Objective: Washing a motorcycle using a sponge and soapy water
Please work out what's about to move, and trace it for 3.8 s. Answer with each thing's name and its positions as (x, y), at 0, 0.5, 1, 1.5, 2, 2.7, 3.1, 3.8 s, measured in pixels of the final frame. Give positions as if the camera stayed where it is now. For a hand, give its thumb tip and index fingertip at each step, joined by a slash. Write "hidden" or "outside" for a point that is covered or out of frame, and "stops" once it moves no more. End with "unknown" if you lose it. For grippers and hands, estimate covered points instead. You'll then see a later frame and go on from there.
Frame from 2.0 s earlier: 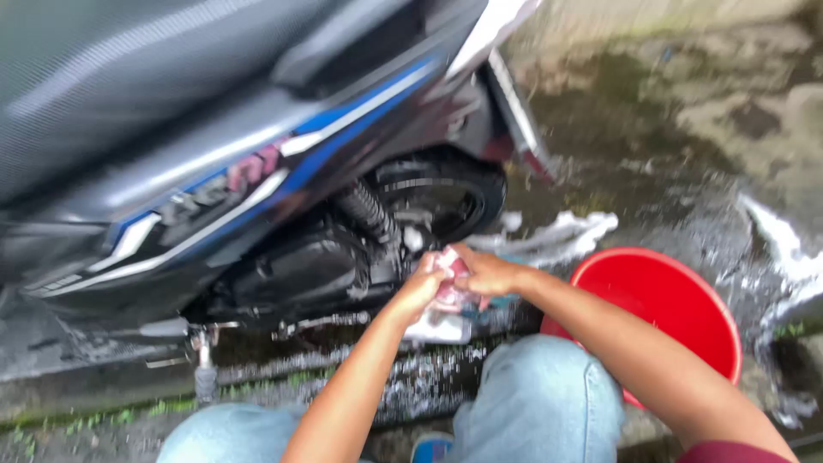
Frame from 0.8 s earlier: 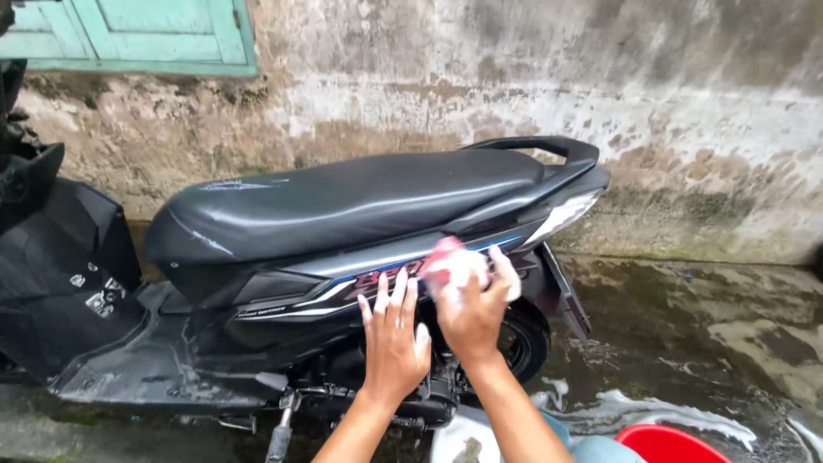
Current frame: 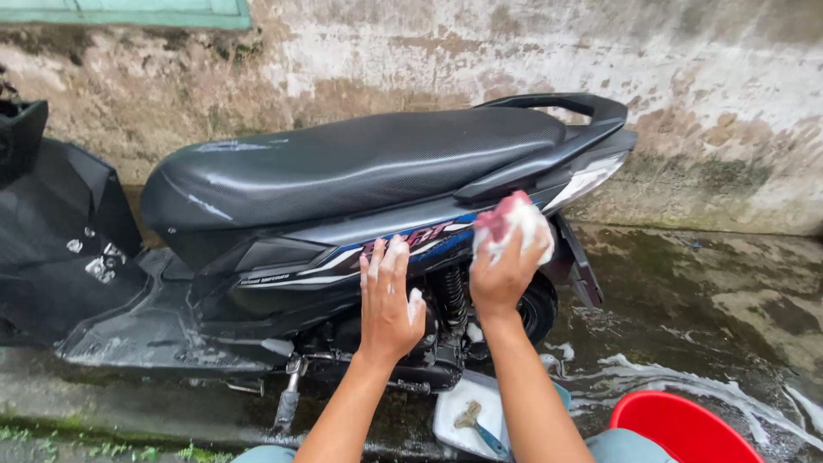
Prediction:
pink soapy sponge: (507, 224) (392, 254) (294, 241) (283, 239) (435, 217) (552, 217) (514, 213) (509, 220)
left hand: (415, 289)/(408, 244) (378, 297)/(361, 253) (317, 304)/(291, 262) (287, 304)/(263, 267) (335, 310)/(323, 266) (413, 306)/(409, 255) (443, 311)/(441, 262) (438, 306)/(443, 261)
right hand: (486, 233)/(514, 223) (384, 270)/(380, 260) (286, 256)/(278, 232) (271, 260)/(260, 244) (421, 249)/(432, 218) (536, 226)/(560, 210) (498, 235)/(507, 209) (502, 242)/(511, 220)

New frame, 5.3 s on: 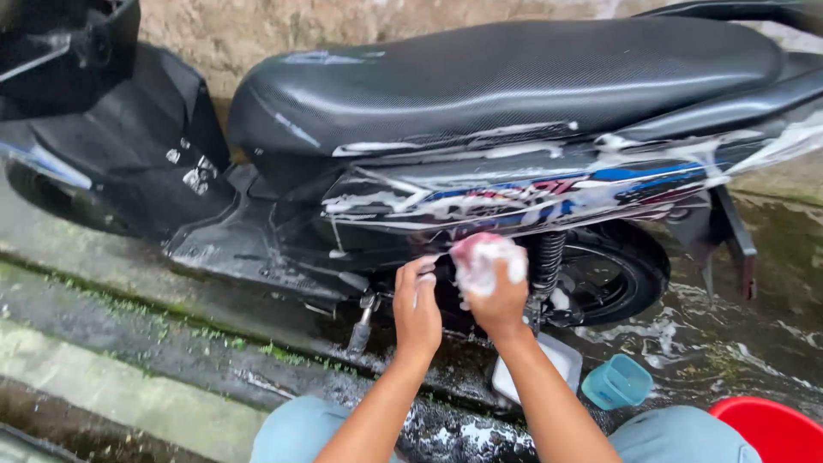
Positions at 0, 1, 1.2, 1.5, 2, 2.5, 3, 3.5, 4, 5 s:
pink soapy sponge: (482, 257) (389, 251) (428, 249) (345, 250) (342, 246) (352, 254) (357, 259) (354, 259) (407, 269) (484, 255)
left hand: (427, 280)/(437, 260) (372, 266)/(381, 250) (408, 287)/(410, 258) (335, 267)/(338, 249) (374, 264)/(340, 244) (373, 267)/(349, 255) (382, 271)/(356, 264) (377, 271)/(348, 265) (425, 295)/(406, 280) (491, 275)/(485, 253)
right hand: (458, 260)/(487, 243) (386, 280)/(388, 255) (419, 278)/(425, 257) (353, 278)/(345, 258) (381, 264)/(365, 264) (401, 265)/(383, 269) (412, 269)/(398, 267) (444, 271)/(429, 269) (445, 276)/(433, 273) (488, 264)/(507, 248)

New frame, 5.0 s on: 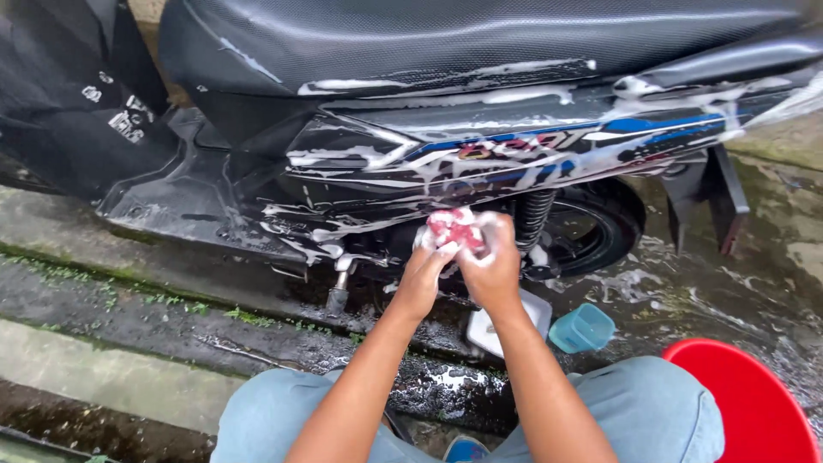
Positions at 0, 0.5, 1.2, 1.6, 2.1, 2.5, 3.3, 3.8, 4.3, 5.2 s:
pink soapy sponge: (454, 230) (502, 221) (474, 234) (478, 235) (516, 206) (625, 197) (618, 196) (646, 196) (697, 186) (644, 210)
left hand: (461, 252)/(455, 228) (471, 240)/(474, 215) (449, 243)/(459, 226) (413, 250)/(426, 228) (408, 262)/(411, 223) (490, 274)/(501, 239) (582, 266)/(603, 218) (604, 274)/(624, 217) (613, 269)/(636, 208) (593, 267)/(625, 212)
right hand: (457, 240)/(478, 223) (492, 232)/(508, 202) (476, 243)/(494, 223) (471, 255)/(478, 232) (509, 234)/(535, 206) (616, 214)/(663, 188) (602, 205)/(666, 186) (640, 207)/(696, 189) (678, 194)/(741, 186) (626, 204)/(661, 190)

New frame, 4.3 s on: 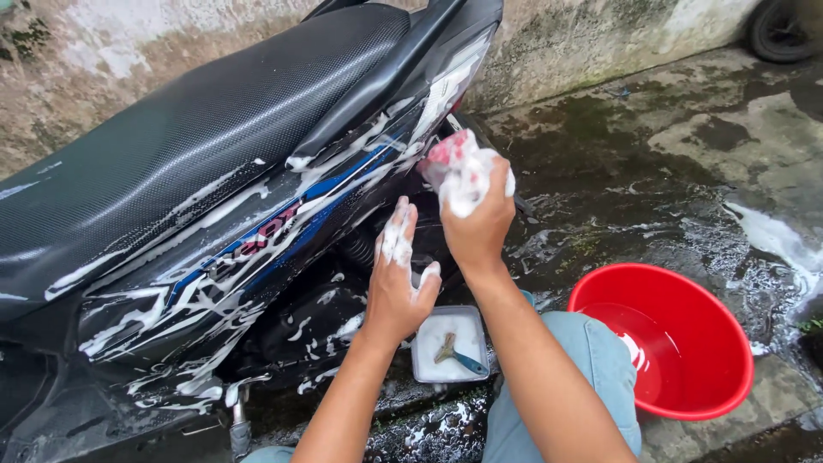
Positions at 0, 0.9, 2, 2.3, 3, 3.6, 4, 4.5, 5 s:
pink soapy sponge: (455, 165) (448, 196) (459, 170) (448, 170) (455, 163) (502, 208) (480, 206) (492, 212) (509, 205)
left hand: (435, 265)/(415, 209) (429, 268)/(420, 211) (437, 260)/(437, 206) (433, 253)/(430, 208) (435, 253)/(430, 207) (461, 269)/(459, 218) (465, 257)/(456, 210) (485, 242)/(472, 205) (507, 244)/(503, 232)
right hand: (448, 177)/(484, 149) (432, 199)/(451, 174) (433, 180)/(467, 152) (437, 178)/(448, 163) (458, 148)/(456, 139) (483, 203)/(492, 224) (467, 217)/(476, 223) (480, 219)/(487, 222) (502, 229)/(506, 226)

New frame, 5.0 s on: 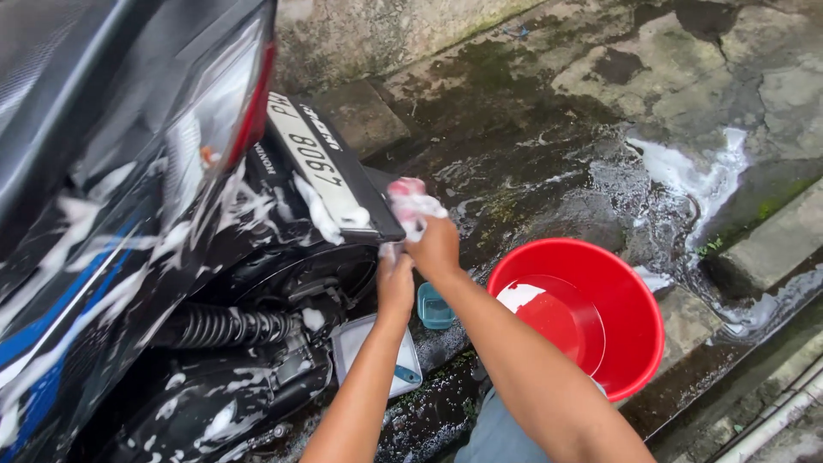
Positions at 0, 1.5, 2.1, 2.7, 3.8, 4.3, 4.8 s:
pink soapy sponge: (411, 203) (335, 251) (306, 272) (276, 240) (237, 297) (198, 337) (183, 376)
left hand: (415, 256)/(410, 238) (342, 325)/(322, 266) (315, 330)/(297, 289) (315, 341)/(280, 278) (239, 366)/(220, 334) (204, 388)/(170, 352) (192, 412)/(157, 379)
right hand: (409, 234)/(414, 227) (326, 279)/(346, 273) (301, 302)/(317, 288) (276, 273)/(273, 254) (246, 326)/(248, 303) (214, 362)/(228, 355) (201, 399)/(213, 380)

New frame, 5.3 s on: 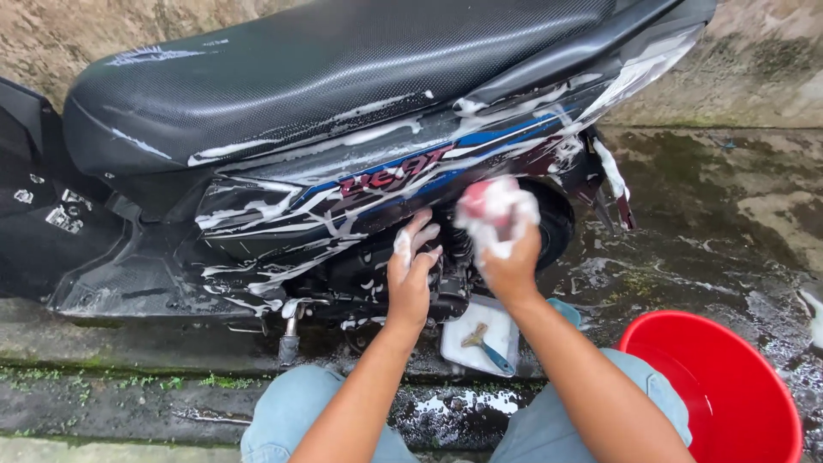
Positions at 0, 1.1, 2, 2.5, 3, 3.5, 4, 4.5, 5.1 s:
pink soapy sponge: (490, 206) (560, 130) (592, 110) (614, 19) outside outside outside (265, 27) (207, 115)
left hand: (435, 257)/(430, 217) (465, 239)/(461, 194) (579, 173)/(586, 117) (641, 11)/outside outside outside outside outside/(236, 47) (198, 124)/(196, 168)
right hand: (474, 219)/(490, 209) (552, 134)/(559, 128) (572, 88)/(598, 88) (587, 35)/(629, 5) outside outside (360, 8)/(365, 25) (305, 93)/(307, 104) (227, 145)/(251, 131)

